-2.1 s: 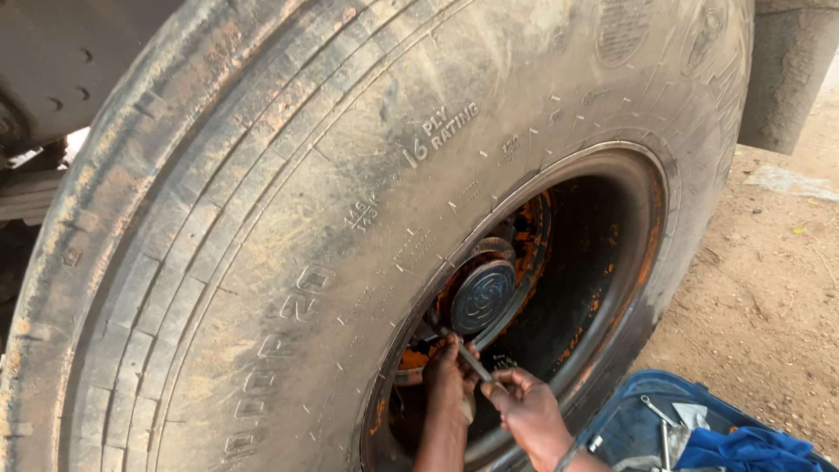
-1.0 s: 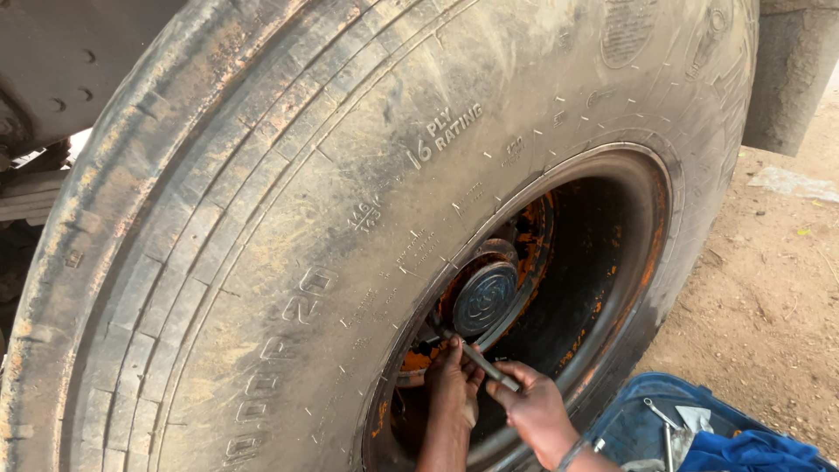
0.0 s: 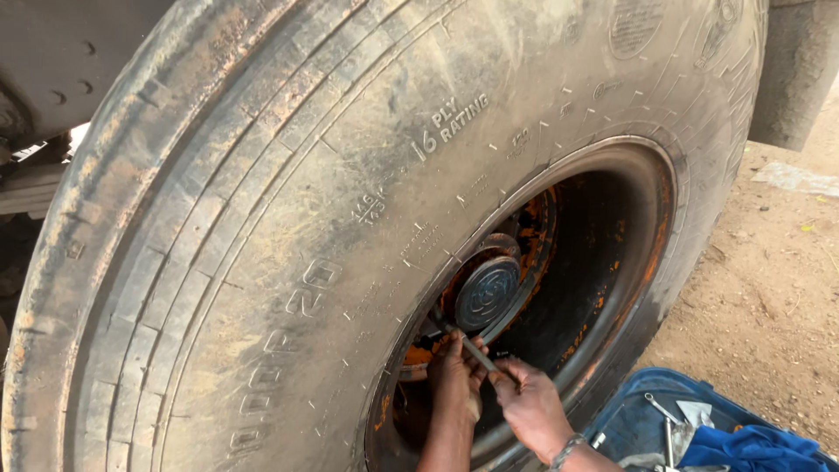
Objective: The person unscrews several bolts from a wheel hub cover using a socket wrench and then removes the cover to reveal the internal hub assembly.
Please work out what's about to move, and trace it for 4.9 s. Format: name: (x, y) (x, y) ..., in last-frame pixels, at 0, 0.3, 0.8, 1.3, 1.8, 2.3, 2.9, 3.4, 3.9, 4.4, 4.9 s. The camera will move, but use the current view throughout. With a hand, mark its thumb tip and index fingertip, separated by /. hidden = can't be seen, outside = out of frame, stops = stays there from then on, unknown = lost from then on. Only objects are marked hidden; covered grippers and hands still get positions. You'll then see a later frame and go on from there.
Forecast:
metal socket wrench: (481, 358) (482, 356) (491, 363) (483, 361) (522, 366) (585, 362) (623, 387) (607, 249) (523, 276) (528, 288) (542, 262)
left hand: (456, 334)/(466, 336) (455, 334)/(467, 334) (462, 334)/(471, 336) (451, 334)/(459, 335) (459, 335)/(463, 337) (484, 347)/(483, 351) (438, 306)/(447, 309) (443, 299)/(451, 306) (437, 302)/(450, 309) (439, 303)/(452, 307) (433, 311)/(443, 313)
right hand: (496, 379)/(489, 378) (498, 370)/(491, 373) (497, 372)/(496, 364) (504, 372)/(492, 384) (550, 383)/(535, 385) (601, 376)/(586, 379) (622, 365)/(610, 385) (576, 277)/(562, 281) (533, 285)/(535, 288) (529, 304)/(526, 308) (534, 274)/(529, 273)

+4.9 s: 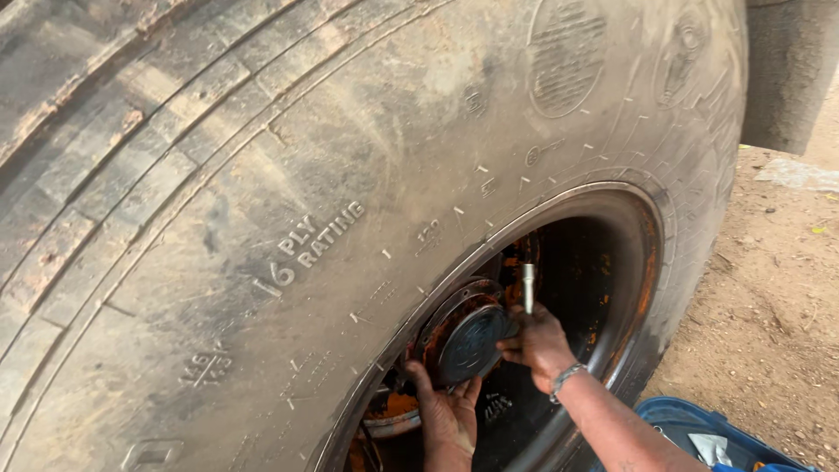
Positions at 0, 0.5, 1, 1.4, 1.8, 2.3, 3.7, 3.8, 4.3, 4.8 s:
metal socket wrench: (528, 296) (565, 352) (603, 377) (607, 386) outside hidden hidden hidden hidden hidden
round metal hub cover: (469, 342) (497, 387) (536, 436) (539, 440) (559, 438) (560, 443) (531, 412) (534, 412) (559, 450) outside
grey rag: hidden hidden hidden hidden hidden hidden hidden hidden (474, 465) (556, 409)
left hand: (403, 365)/(421, 358) (395, 398)/(447, 373) (418, 418)/(483, 397) (460, 426)/(490, 406) (470, 423)/(490, 411) (473, 421)/(495, 406) (486, 432)/(487, 402) (492, 437)/(491, 402) (523, 471)/(502, 411) outside/(514, 443)
right hand: (519, 312)/(515, 309) (557, 345)/(546, 351) (605, 390)/(593, 387) (610, 406)/(596, 402) outside/(667, 471) (632, 384)/(594, 395) outside outside/(667, 466) (498, 433)/(490, 419) (537, 402)/(529, 386)

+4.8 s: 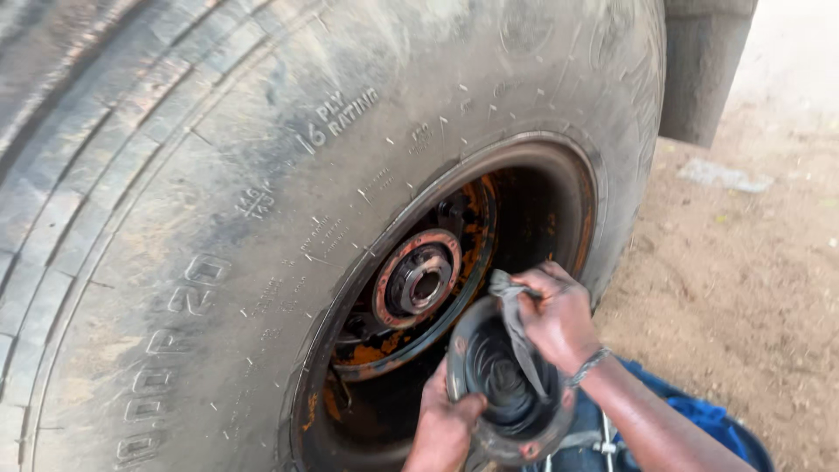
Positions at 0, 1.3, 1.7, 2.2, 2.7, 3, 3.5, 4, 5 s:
round metal hub cover: (509, 380) (482, 348) (496, 367) (485, 335) (478, 343) (462, 340) (465, 330) (464, 342) (496, 355)
grey rag: (514, 315) (571, 309) (543, 345) (541, 357) (531, 290) (528, 395) (551, 281) (533, 390) (431, 331)
left hand: (480, 403)/(480, 355) (456, 378)/(449, 342) (465, 383)/(450, 323) (462, 371)/(449, 333) (442, 357)/(443, 342) (439, 364)/(433, 341) (439, 358)/(427, 333) (441, 361)/(429, 336) (456, 381)/(456, 343)
right hand: (500, 311)/(494, 299) (579, 319)/(566, 298) (555, 346)/(548, 328) (548, 366)/(545, 345) (554, 284)/(540, 273) (534, 394)/(527, 380) (571, 294)/(561, 279) (532, 393)/(528, 381) (438, 334)/(434, 317)

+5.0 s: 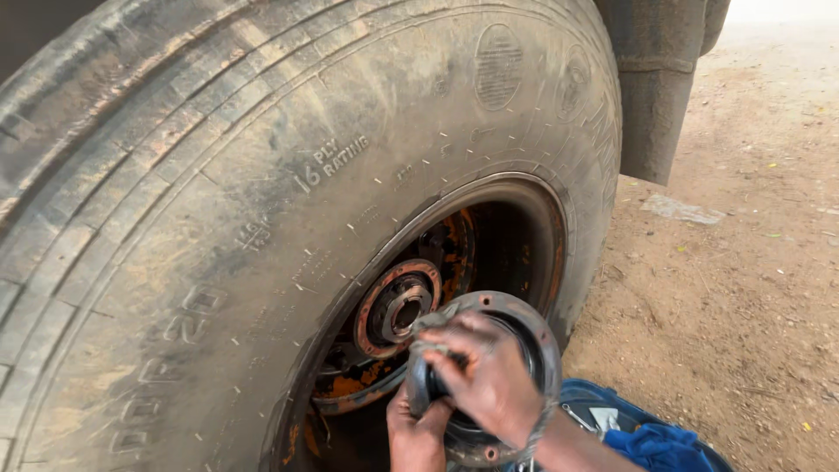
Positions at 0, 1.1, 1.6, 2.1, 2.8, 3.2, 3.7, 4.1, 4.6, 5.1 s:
round metal hub cover: (488, 378) (442, 360) (449, 353) (444, 356) (426, 354) (449, 343) (486, 370) (458, 362) (443, 348) (441, 340)
grey rag: (426, 351) (527, 444) (509, 317) (507, 420) (463, 413) (554, 346) (537, 318) (515, 398) (532, 390) (513, 434)
left hand: (449, 404)/(448, 366) (417, 382)/(408, 367) (419, 375)/(410, 359) (414, 373)/(409, 361) (397, 371)/(390, 356) (412, 366)/(409, 352) (440, 366)/(445, 359) (418, 367)/(417, 359) (399, 360)/(400, 346) (396, 360)/(405, 344)
right hand: (433, 354)/(429, 338) (539, 437)/(529, 416) (533, 326)/(512, 297) (523, 414)/(504, 382) (460, 432)/(455, 407) (557, 338)/(550, 319) (539, 329)/(528, 294) (530, 406)/(521, 386) (546, 385)/(540, 378) (522, 385)/(516, 382)

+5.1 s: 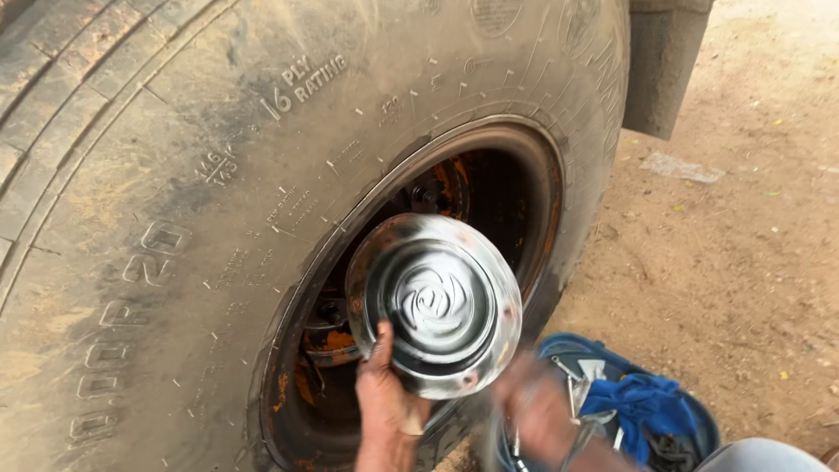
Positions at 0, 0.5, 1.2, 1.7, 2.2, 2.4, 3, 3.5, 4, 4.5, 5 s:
round metal hub cover: (434, 305) (432, 303) (415, 311) (447, 316) (481, 341) (474, 341) (461, 320) (446, 309) (439, 325) (421, 355) (441, 316)
grey rag: (505, 400) (516, 270) (450, 384) (493, 315) (446, 346) (474, 313) (457, 290) (480, 401) (516, 420) stops
small blue cloth: (649, 396) (649, 396) (649, 396) (649, 396) (649, 396) (649, 396) (649, 396) (649, 396) (626, 357) (608, 345) (631, 256)
left hand: (386, 324)/(396, 308) (386, 322)/(385, 308) (387, 327)/(383, 314) (402, 328)/(403, 317) (428, 340)/(441, 329) (424, 335)/(433, 327) (417, 326)/(425, 317) (398, 314)/(410, 326) (392, 329)/(394, 326) (361, 350)/(359, 338) (392, 313)/(403, 314)
right hand: (516, 351)/(510, 349) (530, 289)/(531, 275) (475, 379)/(486, 378) (502, 317)/(496, 301) (455, 347)/(447, 324) (476, 304)/(470, 286) (467, 305)/(459, 279) (516, 402)/(513, 397) (603, 385)/(602, 388) (600, 358)/(604, 359) (628, 271)/(621, 272)

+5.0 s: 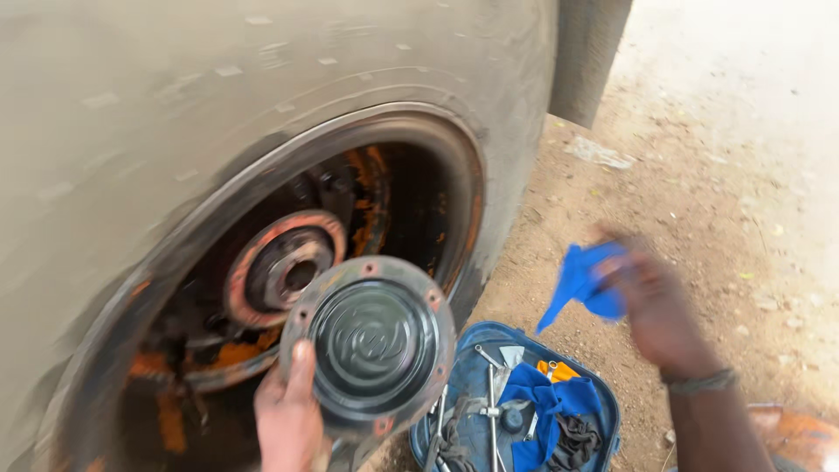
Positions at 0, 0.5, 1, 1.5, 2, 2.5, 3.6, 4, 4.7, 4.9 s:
round metal hub cover: (368, 344) (400, 370) (410, 376) (417, 395) (426, 388) (455, 399) (453, 426) (448, 422) (415, 389) (418, 387)
small blue cloth: (586, 279) (362, 419) (332, 426) outside outside outside outside (512, 416) (506, 444) outside
left hand: (305, 344)/(323, 342) (336, 366)/(354, 354) (349, 380)/(367, 369) (365, 394)/(363, 368) (383, 396)/(379, 379) (386, 391)/(404, 393) (413, 427)/(409, 384) (404, 425)/(407, 374) (376, 401)/(369, 364) (373, 394)/(366, 368)
right hand: (582, 286)/(574, 287) (417, 391)/(420, 344) (421, 346)/(413, 325) (402, 414)/(366, 377) (414, 465)/(418, 452) (430, 401)/(420, 391) (437, 387)/(416, 380) (511, 325)/(505, 325) (466, 396)/(465, 391) (445, 405)/(437, 393)

